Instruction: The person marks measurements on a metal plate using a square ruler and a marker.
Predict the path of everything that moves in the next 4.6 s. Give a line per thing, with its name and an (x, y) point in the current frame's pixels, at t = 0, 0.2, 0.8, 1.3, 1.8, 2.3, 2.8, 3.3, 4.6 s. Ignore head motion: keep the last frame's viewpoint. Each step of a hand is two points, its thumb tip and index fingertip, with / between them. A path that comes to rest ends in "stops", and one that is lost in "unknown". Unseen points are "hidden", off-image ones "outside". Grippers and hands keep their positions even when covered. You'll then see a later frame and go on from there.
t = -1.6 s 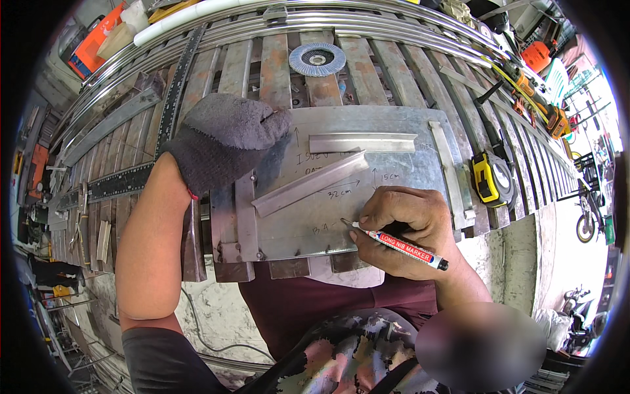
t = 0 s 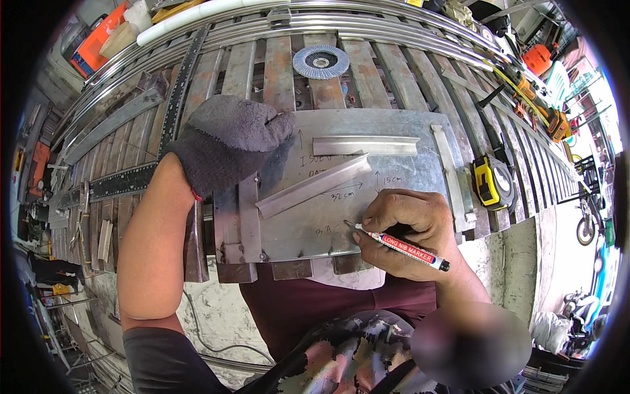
white marker with red label: (402, 247) (402, 246) (399, 232) (375, 242) (297, 244) (303, 246) (306, 245) (310, 218) (298, 204)
left hand: (285, 127)/(268, 130) (287, 124)/(270, 129) (231, 85)/(232, 79) (240, 89)/(235, 95) (237, 96)/(235, 96) stops
right hand: (362, 238)/(377, 233) (362, 234)/(376, 230) (365, 229)/(368, 220) (350, 241)/(342, 220) (298, 254)/(277, 226) (303, 252)/(284, 223) (304, 249)/(287, 222) (308, 254)/(292, 232) (290, 251)/(282, 198)

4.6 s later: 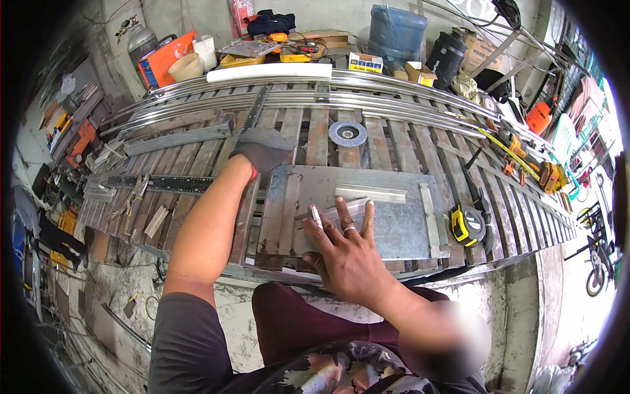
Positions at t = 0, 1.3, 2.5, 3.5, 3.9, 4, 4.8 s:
white marker with red label: (320, 225) (320, 224) (320, 224) (372, 235) (389, 250) stops
right hand: (308, 257)/(310, 219) (312, 257)/(312, 222) (312, 259)/(312, 224) (347, 241)/(357, 200) (364, 243)/(369, 238) (365, 247)/(372, 242) (362, 249)/(372, 247)

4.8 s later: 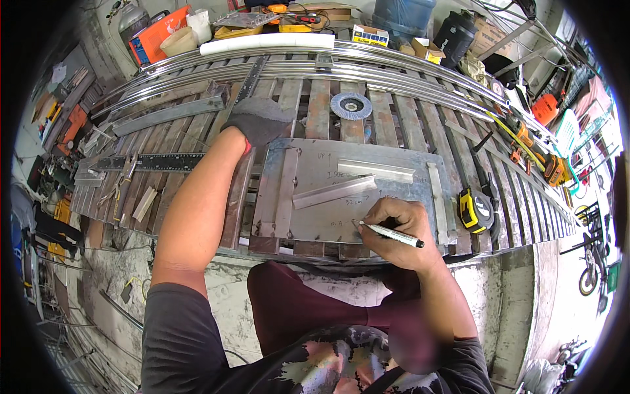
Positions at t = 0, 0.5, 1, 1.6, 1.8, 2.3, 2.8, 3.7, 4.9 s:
white marker with red label: (393, 234) (390, 233) (390, 234) (389, 234) (391, 233) (389, 233) (392, 232) (395, 226) (410, 221)
right hand: (364, 231)/(375, 229) (362, 229)/(373, 228) (364, 231)/(373, 228) (363, 231)/(373, 228) (364, 230)/(373, 228) (363, 230)/(372, 227) (364, 229)/(375, 228) (363, 225)/(376, 226) (372, 219)/(385, 221)

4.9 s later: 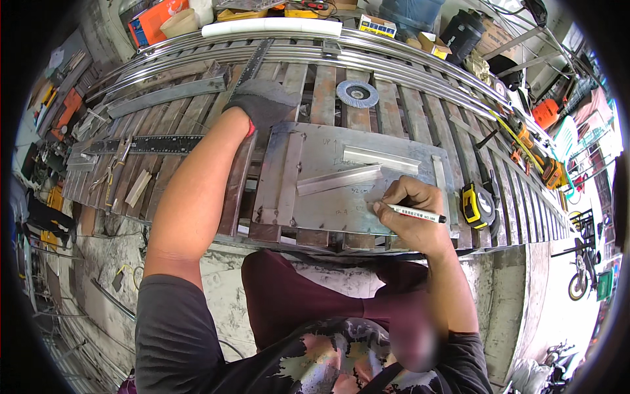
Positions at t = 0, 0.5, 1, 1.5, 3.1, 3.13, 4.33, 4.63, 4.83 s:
white marker with red label: (413, 213) (403, 217) (400, 217) (403, 217) (412, 199) (411, 199) (416, 195) stops
left hand: (280, 105)/(280, 104) (283, 106)/(281, 105) (283, 107)/(281, 105) (282, 106)/(280, 104) (279, 90)/(279, 88) (281, 90)/(280, 88) (280, 99)/(280, 98) stops

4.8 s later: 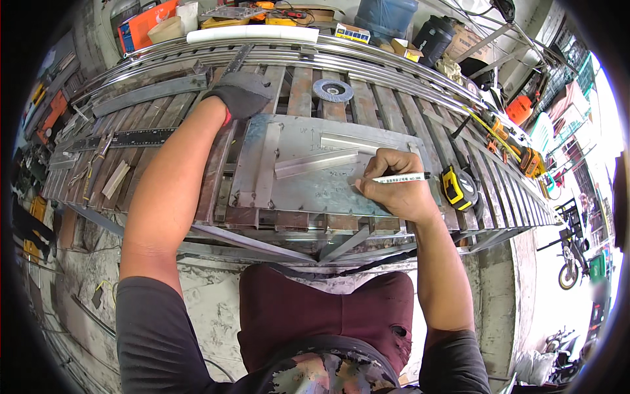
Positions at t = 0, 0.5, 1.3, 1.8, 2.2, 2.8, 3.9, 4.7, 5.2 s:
white marker with red label: (398, 178) (396, 177) (396, 180) (396, 177) (411, 143) (380, 80) (401, 168) stops
left hand: (260, 96)/(261, 96) (256, 95)/(256, 94) (258, 97)/(257, 97) (258, 97)/(257, 96) (265, 89)/(274, 80) (268, 82)/(281, 47) (264, 107)/(261, 108) stops
right hand: (355, 185)/(375, 188) (355, 183)/(375, 186) (356, 183)/(374, 188) (357, 181)/(376, 186) (376, 132)/(384, 138) (370, 72)/(374, 68) (361, 175)/(378, 177) (363, 179)/(380, 181) (364, 181)/(382, 181)

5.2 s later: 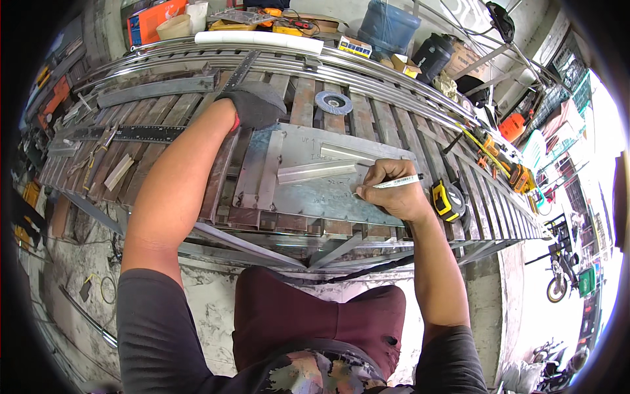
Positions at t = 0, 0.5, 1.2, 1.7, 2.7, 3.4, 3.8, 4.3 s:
white marker with red label: (396, 182) (396, 183) (402, 180) (400, 179) (398, 181) (400, 181) (432, 150) (377, 105)
left hand: (269, 115)/(268, 114) (270, 116)/(267, 113) (267, 115)/(266, 114) (266, 114)/(265, 114) (265, 114)/(263, 114) (262, 113)/(261, 113) (264, 113)/(262, 113) (273, 103)/(277, 98)
right hand: (359, 191)/(375, 192) (359, 191)/(378, 193) (367, 182)/(377, 180) (360, 186)/(374, 188) (359, 188)/(378, 191) (363, 187)/(380, 192) (397, 139)/(408, 147) (361, 95)/(368, 95)

